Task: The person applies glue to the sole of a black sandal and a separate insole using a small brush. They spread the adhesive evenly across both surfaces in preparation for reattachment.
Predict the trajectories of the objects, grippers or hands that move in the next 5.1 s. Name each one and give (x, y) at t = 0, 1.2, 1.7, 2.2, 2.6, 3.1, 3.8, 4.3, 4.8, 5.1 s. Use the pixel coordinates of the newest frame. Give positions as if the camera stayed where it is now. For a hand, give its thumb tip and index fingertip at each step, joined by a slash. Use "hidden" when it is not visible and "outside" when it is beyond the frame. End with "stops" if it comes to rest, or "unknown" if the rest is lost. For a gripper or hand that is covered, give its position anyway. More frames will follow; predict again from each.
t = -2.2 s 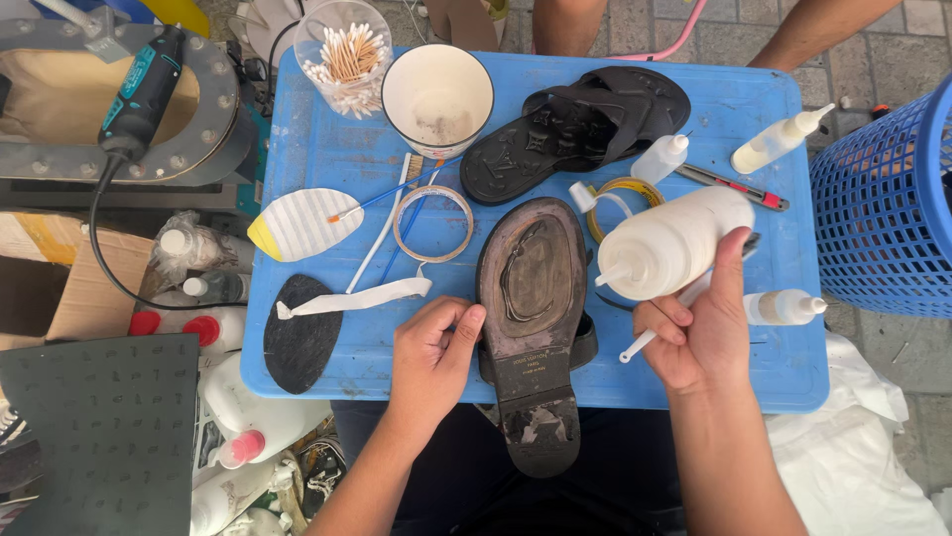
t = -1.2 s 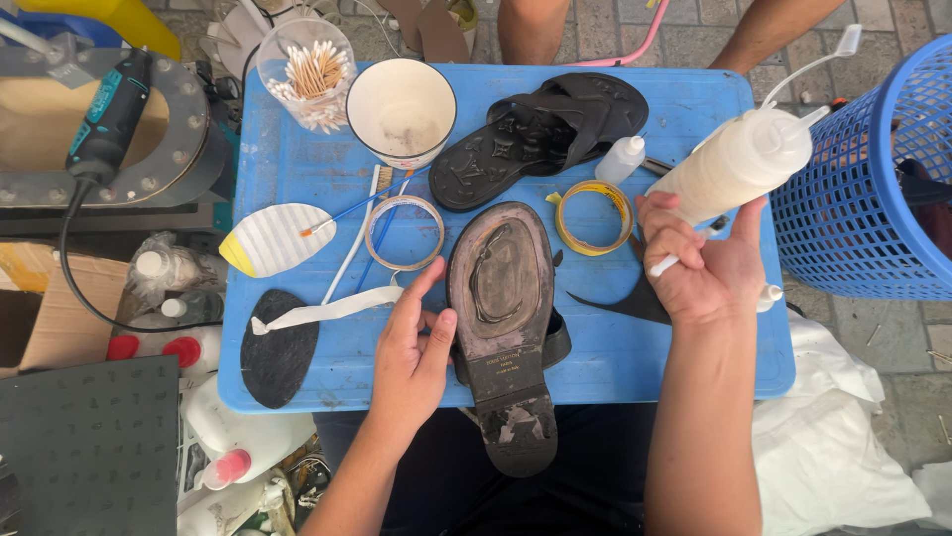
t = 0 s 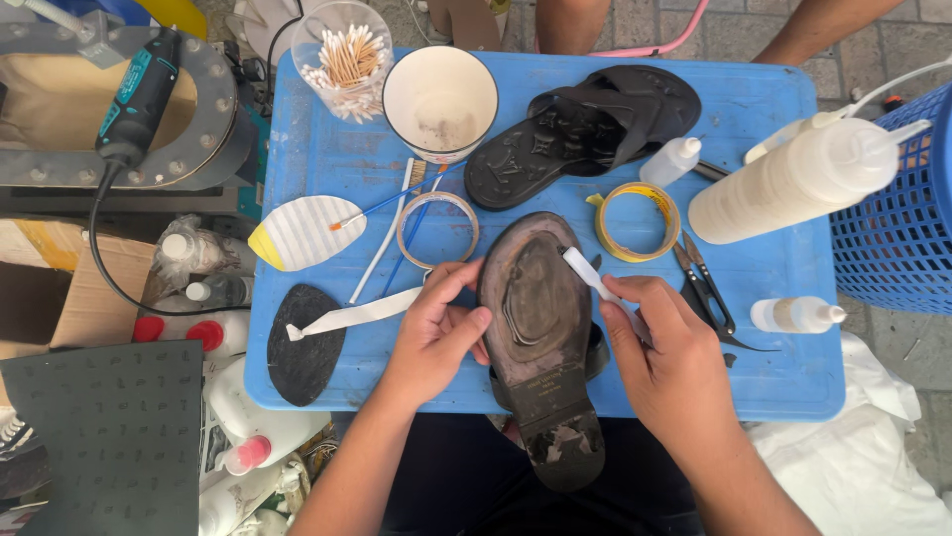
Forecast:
white toothbrush with dark bristles: (613, 298) (573, 271) (573, 268) (557, 280) (549, 297) (546, 294) (542, 305) (545, 313) (550, 327) (546, 323)
right hand: (605, 311)/(613, 284) (579, 289)/(580, 269) (577, 288)/(581, 266) (566, 297)/(566, 280) (561, 316)/(557, 291) (561, 310)/(554, 287) (564, 325)/(548, 299) (566, 333)/(550, 307) (570, 344)/(558, 323) (568, 341)/(554, 316)

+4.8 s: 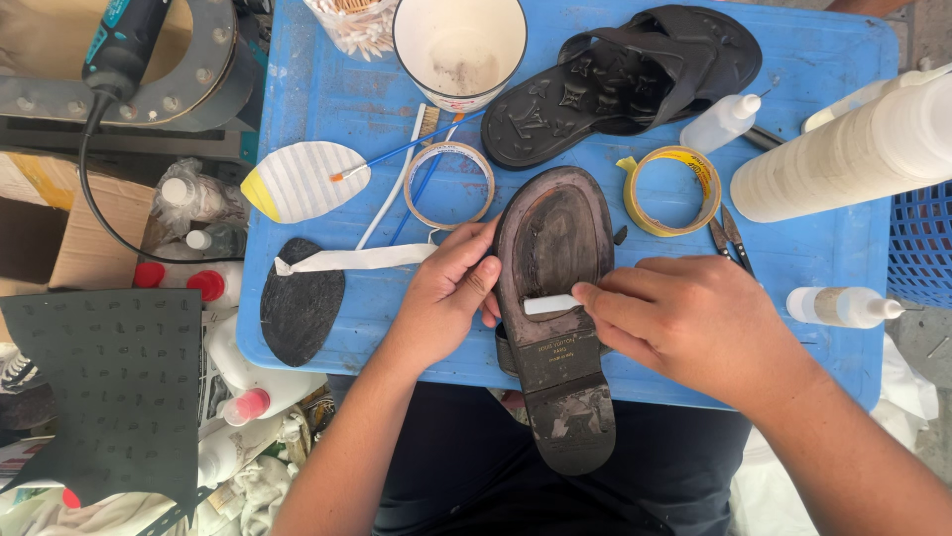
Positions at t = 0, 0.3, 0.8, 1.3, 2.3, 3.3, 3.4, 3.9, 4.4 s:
black sandal with worn brown sole: (558, 317) (557, 317) (556, 315) (545, 307) (509, 319) (509, 313) (507, 312) stops
white toothbrush with dark bristles: (574, 301) (570, 296) (573, 293) (562, 275) (573, 288) (582, 287) (581, 296) (587, 312) (583, 301)
left hand: (497, 261)/(508, 214) (498, 260)/(509, 213) (495, 256)/(503, 210) (620, 399)/(503, 300) (510, 390)/(506, 249) (475, 371)/(530, 256) (471, 370)/(530, 256) (465, 356)/(531, 251) (462, 336)/(540, 248)
right hand: (595, 321)/(583, 298) (593, 318)/(580, 289) (595, 313)/(582, 287) (589, 296)/(571, 272) (592, 306)/(581, 286) (609, 308)/(592, 285) (609, 314)/(591, 292) (615, 323)/(594, 304) (608, 312)/(593, 297)

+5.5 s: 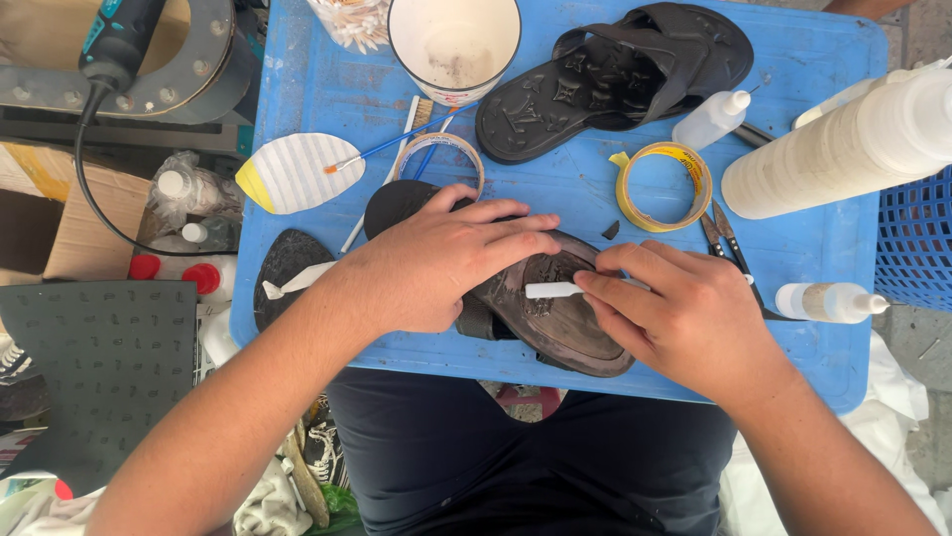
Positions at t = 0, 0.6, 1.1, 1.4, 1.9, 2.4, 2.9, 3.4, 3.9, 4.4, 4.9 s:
black sandal with worn brown sole: (503, 280) (510, 277) (515, 268) (510, 263) (514, 237) stops
white toothbrush with dark bristles: (577, 289) (588, 319) (586, 308) (587, 308) (573, 300) (582, 318) (582, 323) (585, 319) (592, 327) (592, 292) (584, 315)
left hand: (453, 295)/(561, 241) (467, 268)/(563, 246) (468, 275)/(500, 228) (503, 282)/(456, 284) (503, 269)/(466, 243) (497, 270)/(463, 240) (495, 272)/(459, 244) stops
right hand: (596, 303)/(587, 283) (612, 328)/(594, 312) (610, 323)/(592, 301) (612, 323)/(593, 301) (594, 315)/(580, 293) (599, 325)/(581, 309) (602, 326)/(584, 313) (603, 328)/(588, 312) (609, 339)/(597, 322) (606, 304)/(601, 287) (600, 328)/(592, 306)

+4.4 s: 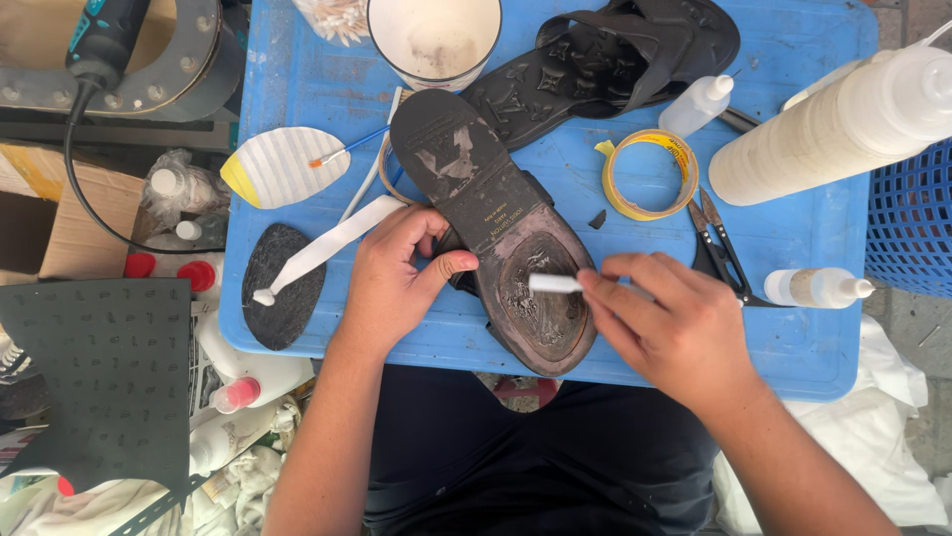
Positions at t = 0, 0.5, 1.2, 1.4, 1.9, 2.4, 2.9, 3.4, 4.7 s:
white toothbrush with dark bristles: (580, 284) (573, 308) (562, 302) (563, 312) (556, 297) (556, 300) (568, 315) (597, 344) (585, 326)
right hand: (594, 296)/(588, 279) (590, 320)/(580, 299) (577, 316)/(565, 296) (581, 321)/(568, 304) (575, 314)/(561, 291) (576, 316)/(560, 293) (586, 323)/(576, 309) (610, 343)/(607, 338) (593, 335)/(593, 318)

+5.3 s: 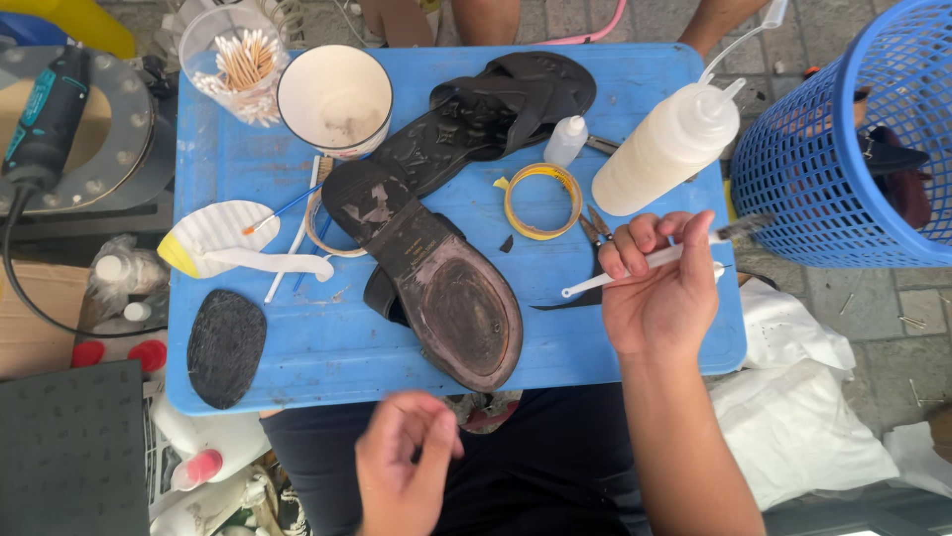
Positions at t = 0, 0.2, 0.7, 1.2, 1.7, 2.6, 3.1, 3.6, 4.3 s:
black sandal with worn brown sole: (425, 270) (425, 270) (429, 273) (426, 300) (443, 327) (479, 308) (477, 307) (480, 304) (483, 281)
large white glue squeeze bottle: (665, 149) (665, 149) (661, 147) (666, 153) (606, 239) (563, 287) (557, 286) (539, 291) (537, 307)
white toothbrush with dark bristles: (654, 261) (646, 250) (631, 237) (633, 228) (626, 287) (613, 334) (608, 333) (594, 342) (596, 361)
left hand: (447, 409)/(441, 398) (475, 422)/(477, 406) (488, 388)/(501, 371) (446, 433)/(458, 413) (377, 475)/(392, 455) (372, 352)/(400, 348) (370, 346)/(398, 332) (368, 347)/(396, 331) (364, 343)/(394, 325)
right hand: (719, 219)/(669, 237) (733, 200)/(646, 222) (733, 179)/(644, 201) (697, 166)/(626, 151) (657, 275)/(598, 208) (554, 317)/(581, 258) (544, 313)/(561, 268) (526, 327)/(538, 283) (529, 346)/(538, 312)

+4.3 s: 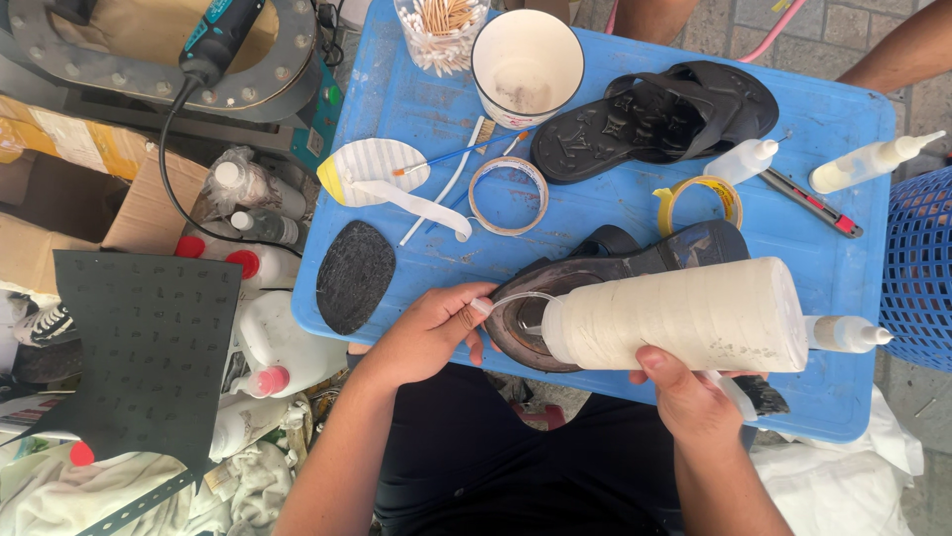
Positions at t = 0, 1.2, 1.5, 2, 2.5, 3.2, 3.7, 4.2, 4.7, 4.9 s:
black sandal with worn brown sole: (610, 275) (606, 296) (603, 294) (604, 292) (609, 291) (619, 289) (630, 294) stops
large white glue squeeze bottle: (677, 316) (747, 272) (759, 301) (807, 237) (879, 208) stops
white toothbrush with dark bristles: (724, 386) (772, 327) (787, 367) (794, 298) (809, 276) (783, 316) (640, 323) (601, 319) (616, 310) (578, 323)
left hand: (489, 302)/(512, 293) (492, 295)/(513, 288) (491, 296)/(511, 287) (481, 296)/(493, 282) (484, 294)/(498, 278) (526, 363)/(514, 257) (537, 376)/(529, 267) stops
right hand: (652, 351)/(668, 320) (759, 294)/(753, 275) (744, 330)/(764, 290) (889, 251)/(816, 216) (909, 230)/(777, 200) (887, 269)/(776, 254) (647, 332)/(646, 307) (615, 356)/(606, 322) (626, 340)/(620, 310) (593, 355)/(587, 322)

